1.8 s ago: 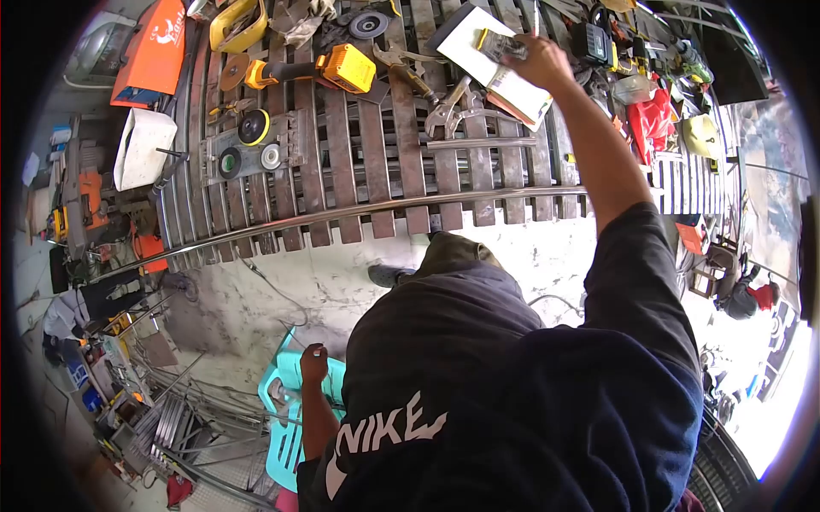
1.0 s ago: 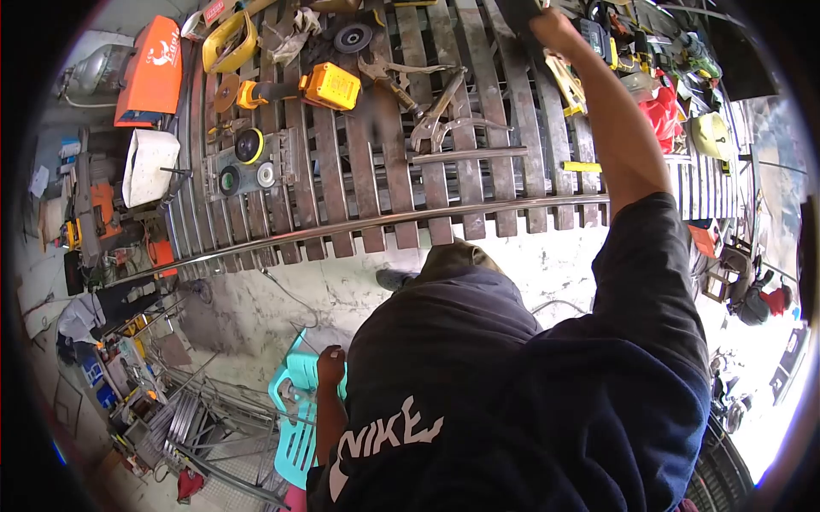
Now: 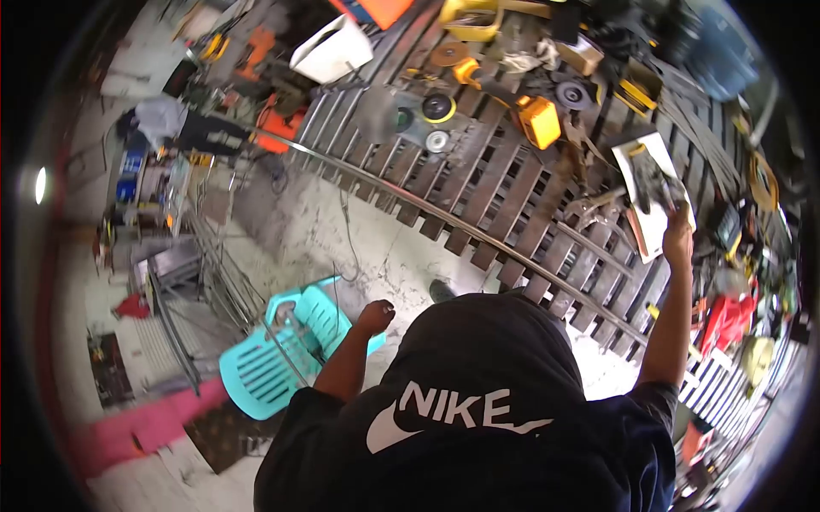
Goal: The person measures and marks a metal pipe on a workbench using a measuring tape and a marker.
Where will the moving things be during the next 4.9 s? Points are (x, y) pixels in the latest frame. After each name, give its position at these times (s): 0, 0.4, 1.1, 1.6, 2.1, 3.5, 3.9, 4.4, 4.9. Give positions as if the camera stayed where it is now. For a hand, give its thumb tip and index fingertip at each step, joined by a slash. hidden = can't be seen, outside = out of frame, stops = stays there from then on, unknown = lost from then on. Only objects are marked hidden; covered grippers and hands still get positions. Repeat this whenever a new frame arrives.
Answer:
yellow cordless angle grinder: (500, 92) (500, 92) (500, 92) (493, 92) (508, 72) (469, 458) (497, 406) (481, 171) (508, 122)
left hand: (393, 312)/(391, 307) (402, 326)/(402, 324) (399, 344)/(399, 341) (410, 381)/(408, 379) (461, 418)/(465, 417) (385, 282)/(387, 279) (377, 261)/(381, 256) (311, 127)/(313, 122) (295, 66)/(292, 53)
right hand: (672, 211)/(676, 202) (657, 194)/(651, 186) (652, 193)/(642, 181) (482, 99)/(480, 75) (507, 92)/(517, 80) (446, 456)/(465, 458) (477, 413)/(497, 410) (471, 199)/(497, 186) (505, 139)/(522, 136)

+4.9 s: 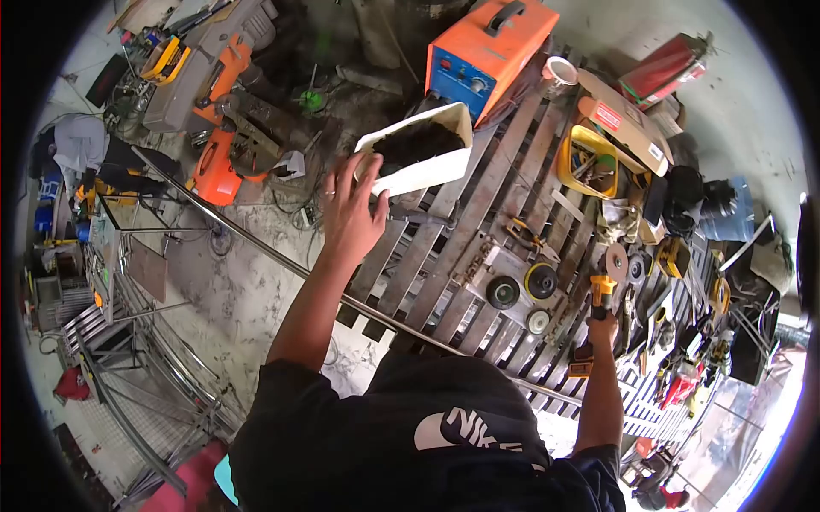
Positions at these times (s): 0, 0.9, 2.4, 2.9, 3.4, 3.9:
white plastic tub with dark contents: (416, 151) (430, 169) (419, 164) (431, 158) (412, 149) (412, 149)
left hand: (380, 194)/(386, 171) (389, 220)/(408, 206) (390, 197)/(405, 193) (487, 165)/(490, 156) (597, 153)/(598, 144) (584, 175)/(592, 159)
right hand: (589, 319)/(599, 313) (403, 187)/(434, 177) (517, 268)/(505, 237) (564, 340)/(569, 319) (542, 355)/(580, 320) (539, 357)/(577, 321)

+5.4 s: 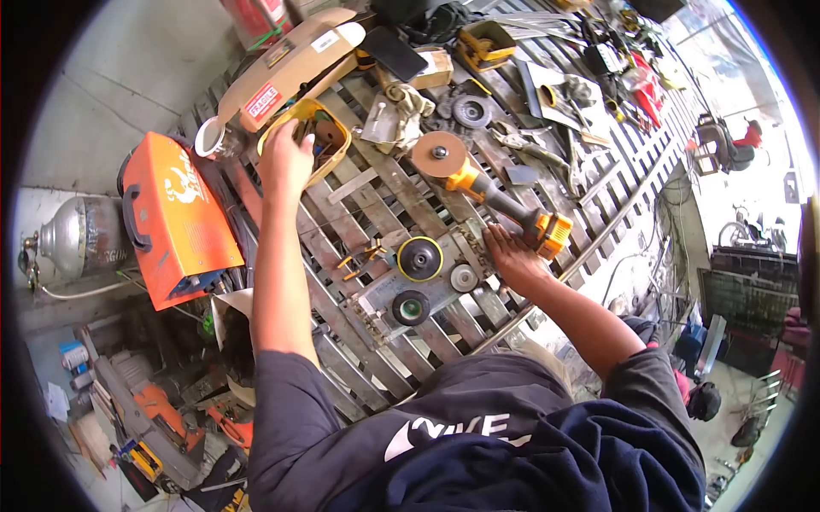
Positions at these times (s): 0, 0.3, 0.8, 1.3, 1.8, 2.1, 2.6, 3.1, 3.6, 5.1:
left hand: (310, 140)/(294, 123) (398, 294)/(397, 282) (514, 375)/(527, 369) (614, 353)/(621, 351) (655, 333)/(659, 331) (665, 279)/(667, 277) (672, 215)/(673, 214) (693, 200)/(693, 199) (692, 167)/(692, 165) (706, 146)/(704, 141)
right hand: (505, 275)/(489, 230) (505, 282)/(491, 232) (579, 341)/(574, 326) (618, 379)/(622, 364) (648, 361)/(650, 348) (670, 325)/(671, 314) (687, 269)/(685, 259) (695, 236)/(692, 226) (701, 200)/(697, 192) (687, 113)/(686, 112)

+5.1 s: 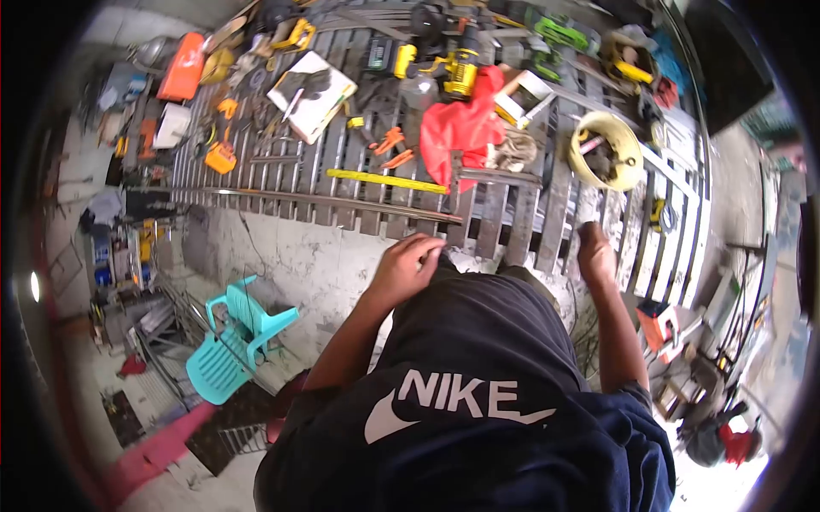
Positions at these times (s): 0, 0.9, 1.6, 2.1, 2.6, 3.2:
marker pen: (293, 102) hidden hidden (149, 177) (207, 132) (270, 97)
left hand: (435, 254)/(441, 243) (235, 193)/(238, 186) (167, 184)/(165, 178) (167, 178)/(160, 172) (220, 178)/(210, 162) (216, 150)/(198, 148)
right hand: (581, 238)/(581, 235) (280, 117)/(274, 112) (177, 157)/(164, 157) (170, 170)/(157, 166) (230, 154)/(233, 151) (292, 111)/(290, 89)

